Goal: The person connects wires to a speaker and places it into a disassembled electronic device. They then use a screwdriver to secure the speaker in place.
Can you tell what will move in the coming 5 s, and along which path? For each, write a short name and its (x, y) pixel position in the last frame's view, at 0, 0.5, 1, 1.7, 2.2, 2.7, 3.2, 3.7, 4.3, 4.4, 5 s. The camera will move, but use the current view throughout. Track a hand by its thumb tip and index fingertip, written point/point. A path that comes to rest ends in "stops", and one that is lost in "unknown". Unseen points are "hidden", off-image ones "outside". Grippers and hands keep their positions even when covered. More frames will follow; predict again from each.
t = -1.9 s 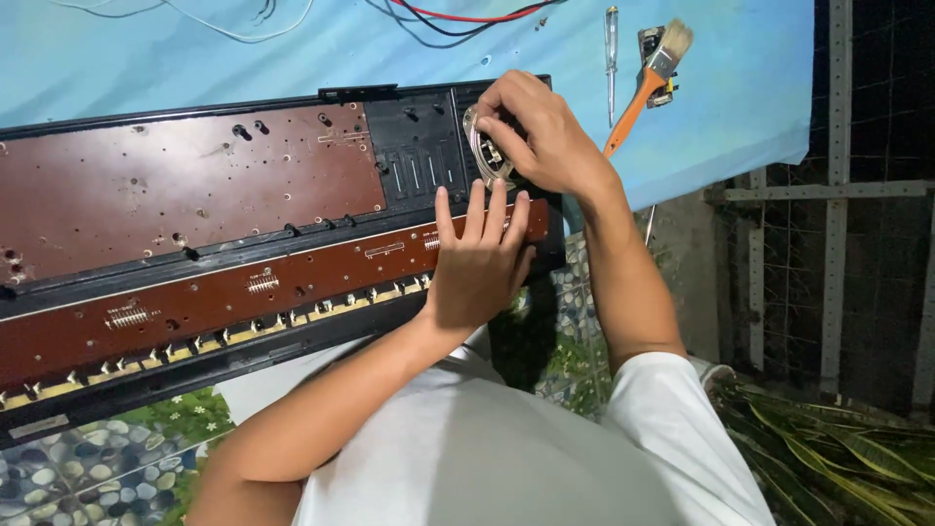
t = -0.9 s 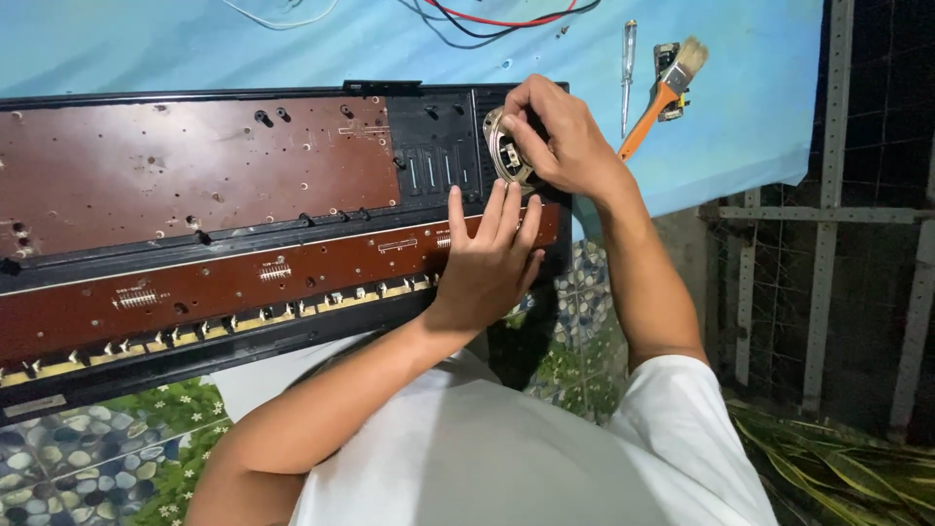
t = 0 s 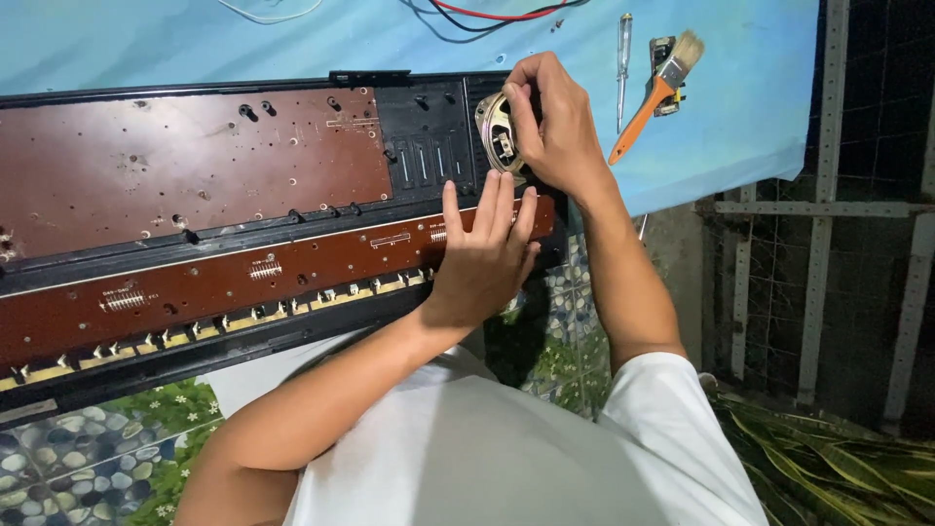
left hand: (539, 242)/(532, 189) (540, 240)/(532, 188) (496, 247)/(477, 186) (499, 246)/(479, 183) stops
right hand: (512, 84)/(515, 92) (520, 82)/(518, 88) (527, 97)/(523, 98) stops

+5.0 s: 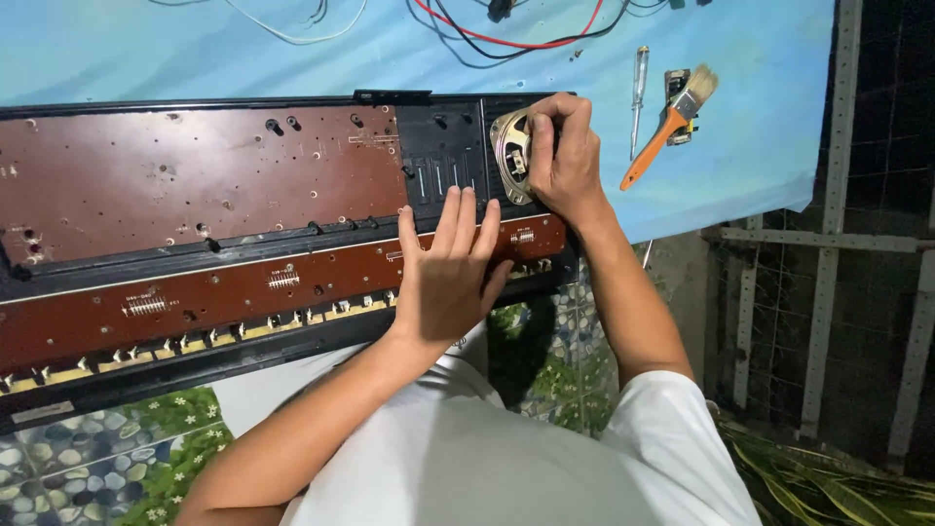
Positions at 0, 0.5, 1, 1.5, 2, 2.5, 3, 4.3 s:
right hand: (543, 120)/(542, 116) (505, 113)/(509, 120) (505, 122)/(510, 128) (500, 121)/(510, 129) (504, 121)/(516, 123) (504, 121)/(510, 124) (504, 123)/(511, 120) (517, 116)/(534, 122)

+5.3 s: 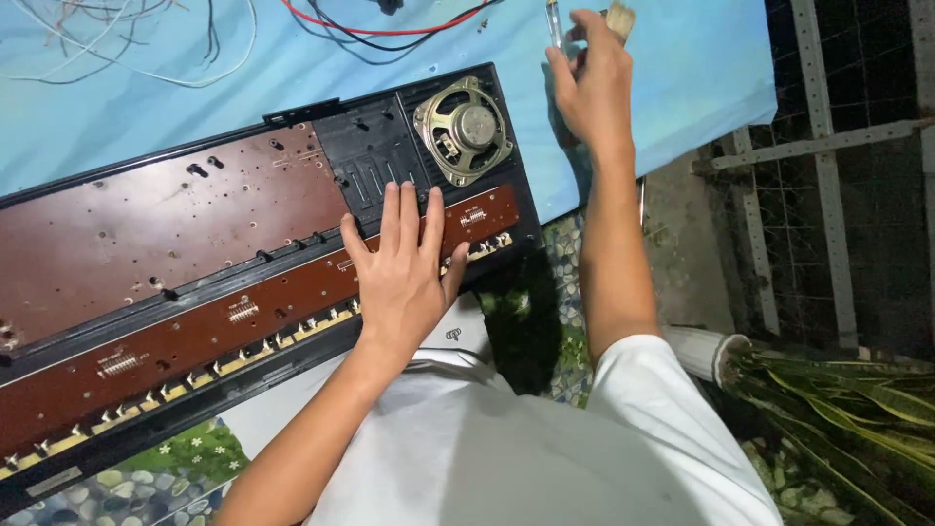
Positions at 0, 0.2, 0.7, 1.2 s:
clear-handled tester screwdriver: (558, 42) (546, 31) (517, 31) (453, 70)
right hand: (553, 49)/(570, 16) (546, 30)/outside (527, 36)/(525, 8) (466, 72)/(508, 0)

